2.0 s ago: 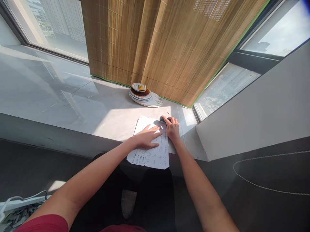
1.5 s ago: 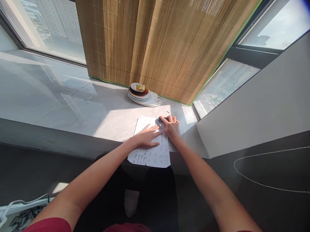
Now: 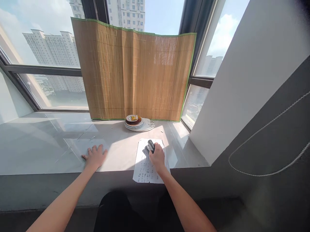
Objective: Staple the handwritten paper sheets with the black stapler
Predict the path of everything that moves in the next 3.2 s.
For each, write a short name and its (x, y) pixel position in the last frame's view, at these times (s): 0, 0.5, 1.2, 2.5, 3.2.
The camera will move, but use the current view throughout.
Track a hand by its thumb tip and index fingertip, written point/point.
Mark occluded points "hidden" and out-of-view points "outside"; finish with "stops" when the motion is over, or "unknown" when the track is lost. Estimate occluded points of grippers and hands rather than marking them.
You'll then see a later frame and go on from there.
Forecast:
black stapler: (152, 147) (149, 145) (161, 148) (161, 148) (145, 144)
handwritten paper sheets: (151, 161) (150, 156) (162, 156) (150, 155) (145, 153)
left hand: (105, 150)/(101, 146) (104, 150)/(101, 146) (105, 150)/(101, 147) (101, 151)/(101, 147) (125, 155)/(130, 151)
right hand: (153, 150)/(153, 146) (151, 149)/(150, 144) (161, 138)/(160, 135) (152, 138)/(150, 138) (146, 149)/(145, 145)

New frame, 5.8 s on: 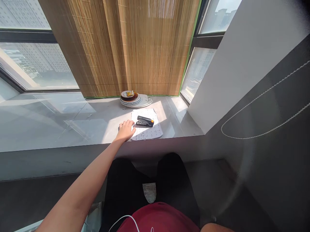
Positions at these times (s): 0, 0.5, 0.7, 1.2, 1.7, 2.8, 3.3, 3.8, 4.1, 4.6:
black stapler: (145, 122) (145, 122) (145, 122) (145, 122) (145, 122) (144, 122) (145, 122) (144, 121) (134, 121) (132, 123)
left hand: (134, 127)/(136, 124) (134, 127)/(136, 124) (134, 127)/(136, 124) (134, 127)/(136, 124) (134, 128)/(136, 125) (134, 128)/(136, 125) (134, 128)/(135, 123) (134, 128)/(132, 122) (125, 122)/(126, 120) (124, 121)/(126, 121)

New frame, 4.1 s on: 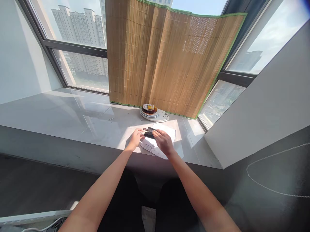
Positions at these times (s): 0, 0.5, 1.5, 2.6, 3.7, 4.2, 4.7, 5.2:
black stapler: (151, 133) (150, 135) (162, 137) stops
left hand: (142, 132)/(144, 130) (142, 131)/(143, 131) (149, 138)/(147, 143) (147, 135)/(145, 140) (140, 134)/(142, 134) (148, 135)/(153, 135) (152, 133)/(154, 134) (151, 134)/(154, 134)
right hand: (156, 137)/(151, 134) (155, 138)/(148, 136) (148, 142)/(146, 143) (182, 129)/(183, 130) (179, 136)/(178, 138) (162, 140)/(163, 137) stops

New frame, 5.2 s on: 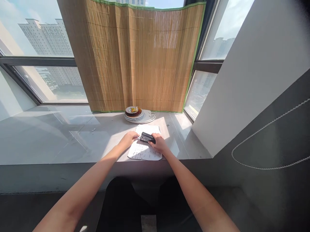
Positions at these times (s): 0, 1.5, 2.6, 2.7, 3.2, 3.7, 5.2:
black stapler: (148, 139) (165, 135) (167, 137) (167, 135) (167, 136) (167, 135) (162, 128)
handwritten paper sheets: (146, 143) (147, 143) (146, 144) (146, 143) (149, 147) (148, 146) (155, 153)
left hand: (136, 138)/(140, 138) (135, 140)/(137, 137) (141, 139)/(144, 138) (150, 141)/(152, 140) (158, 147)/(163, 144) (158, 146)/(164, 143) (152, 134)/(153, 132)
right hand: (150, 142)/(151, 139) (166, 137)/(165, 132) (168, 138)/(166, 133) (168, 138)/(166, 133) (169, 138)/(166, 132) (169, 138)/(166, 132) (164, 131)/(159, 125)

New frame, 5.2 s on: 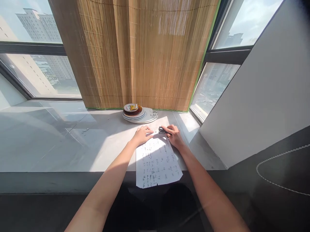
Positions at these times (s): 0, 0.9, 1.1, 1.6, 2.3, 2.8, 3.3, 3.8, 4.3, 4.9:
black stapler: (164, 130) (165, 131) (165, 131) (164, 133) (170, 129) (168, 132) (166, 141) (165, 143) stops
handwritten paper sheets: (156, 160) (155, 162) (155, 163) (156, 162) (153, 160) (153, 160) (165, 158) (159, 157) (117, 158) (148, 155)
left hand: (152, 136)/(154, 134) (153, 137)/(160, 138) (153, 138)/(160, 138) (153, 138)/(159, 138) (151, 135)/(155, 135) (94, 143)/(89, 138) (93, 143)/(88, 139) (93, 143)/(88, 139) (93, 144)/(89, 140) (104, 145)/(110, 142)
right hand: (167, 133)/(161, 127) (168, 132)/(161, 128) (168, 132)/(161, 128) (162, 135)/(160, 131) (171, 130)/(171, 127) (166, 132)/(167, 131) (165, 143)/(167, 141) (159, 131)/(159, 127) (120, 131)/(118, 128) (148, 131)/(145, 131)

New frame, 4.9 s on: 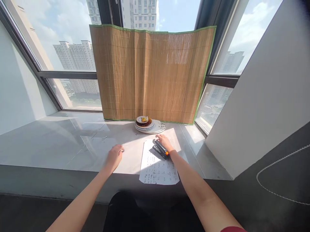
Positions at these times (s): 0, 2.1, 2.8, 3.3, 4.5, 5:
black stapler: (161, 150) (151, 148) (160, 153) stops
left hand: (122, 150)/(126, 148) (136, 143)/(141, 142) (139, 149)/(141, 148) (146, 151)/(147, 153) unknown
right hand: (159, 140)/(156, 139) (157, 150)/(152, 149) (160, 153)/(162, 149) (147, 156)/(141, 155) (177, 148)/(175, 148) (177, 147)/(175, 147)

